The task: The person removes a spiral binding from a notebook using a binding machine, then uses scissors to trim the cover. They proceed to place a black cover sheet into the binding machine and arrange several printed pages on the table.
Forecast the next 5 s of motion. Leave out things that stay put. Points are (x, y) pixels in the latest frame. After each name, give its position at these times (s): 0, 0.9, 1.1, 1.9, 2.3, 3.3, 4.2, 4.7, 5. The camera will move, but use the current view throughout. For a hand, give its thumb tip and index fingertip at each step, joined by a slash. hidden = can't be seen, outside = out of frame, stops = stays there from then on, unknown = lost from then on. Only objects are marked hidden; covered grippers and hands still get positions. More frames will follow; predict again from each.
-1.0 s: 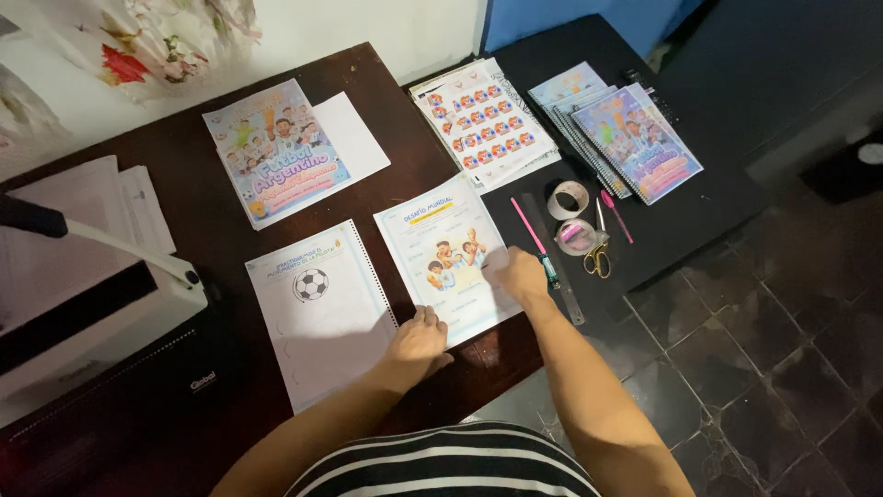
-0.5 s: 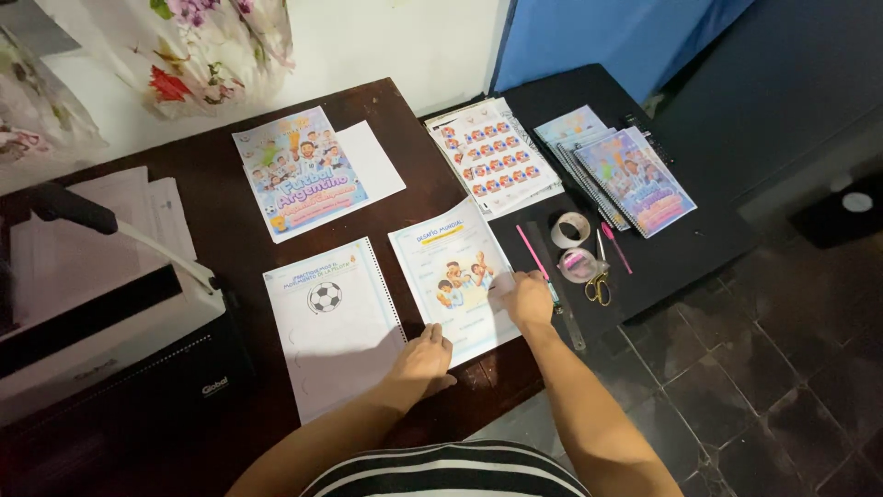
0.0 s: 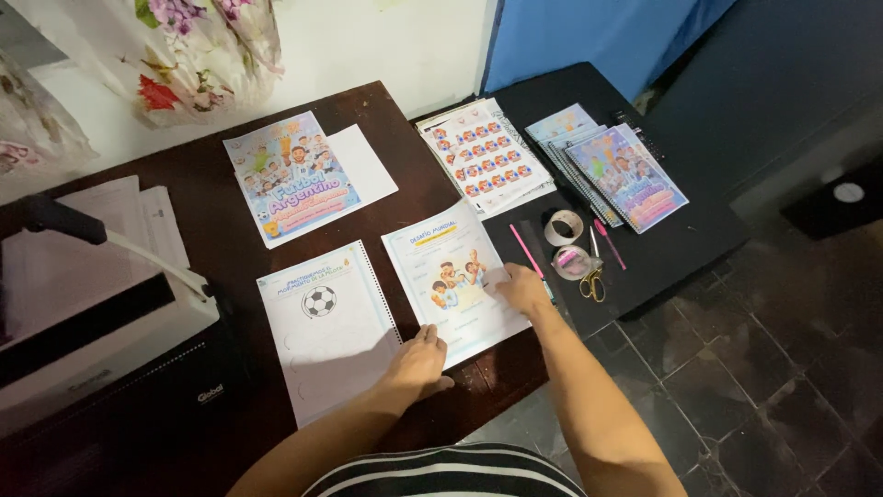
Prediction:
batch of printed soccer activity pages: (455, 282) (211, 345) (178, 355) (193, 353) (211, 418) (173, 400) (155, 407) (158, 410) (152, 413)
binding machine lever with black grip: (108, 236) (108, 236) (108, 236) (108, 236) (108, 236) (108, 236) (108, 236) (190, 280) (284, 359)
left hand: (449, 385)/(434, 342) (121, 375)/(112, 361) (95, 396)/(89, 385) (134, 396)/(116, 377) (160, 467)/(127, 443) (176, 486)/(134, 438) (178, 438)/(175, 402) (176, 446)/(178, 408) (180, 444)/(172, 409)
right hand: (499, 283)/(508, 268) (328, 321)/(320, 297) (287, 331)/(283, 315) (269, 350)/(268, 336) (287, 388)/(311, 339) (263, 367)/(284, 324) (257, 312)/(273, 290) (227, 275)/(243, 267) (306, 392)/(305, 345)

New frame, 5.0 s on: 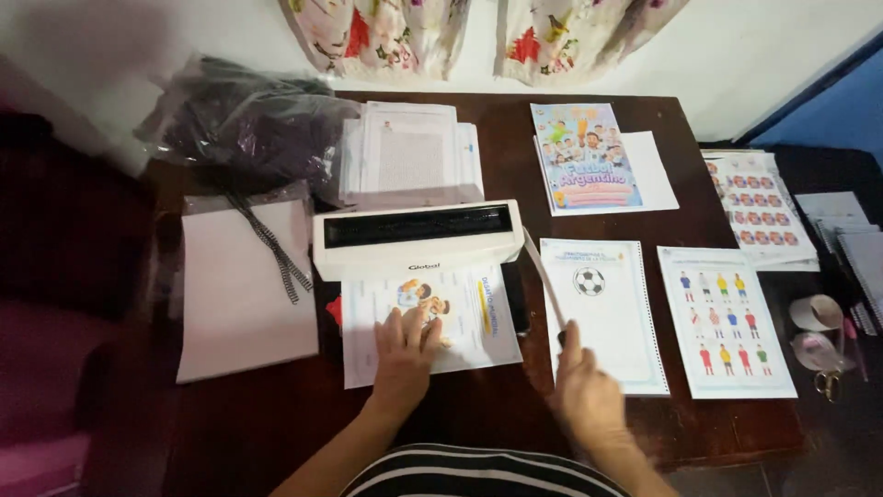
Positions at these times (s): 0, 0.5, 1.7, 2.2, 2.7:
batch of printed soccer activity pages: (428, 318) (427, 316) (583, 308) (580, 318) (586, 329)
binding machine lever with black grip: (560, 324) (577, 265) (528, 172) stops
left hand: (428, 352)/(434, 320) (423, 356)/(433, 320) (547, 322)/(532, 302) (547, 329)/(525, 287) (647, 386)/(666, 363)
right hand: (561, 361)/(577, 320) (588, 292)/(591, 271) (628, 364)/(633, 345) (617, 368)/(632, 342) (734, 356)/(755, 348)

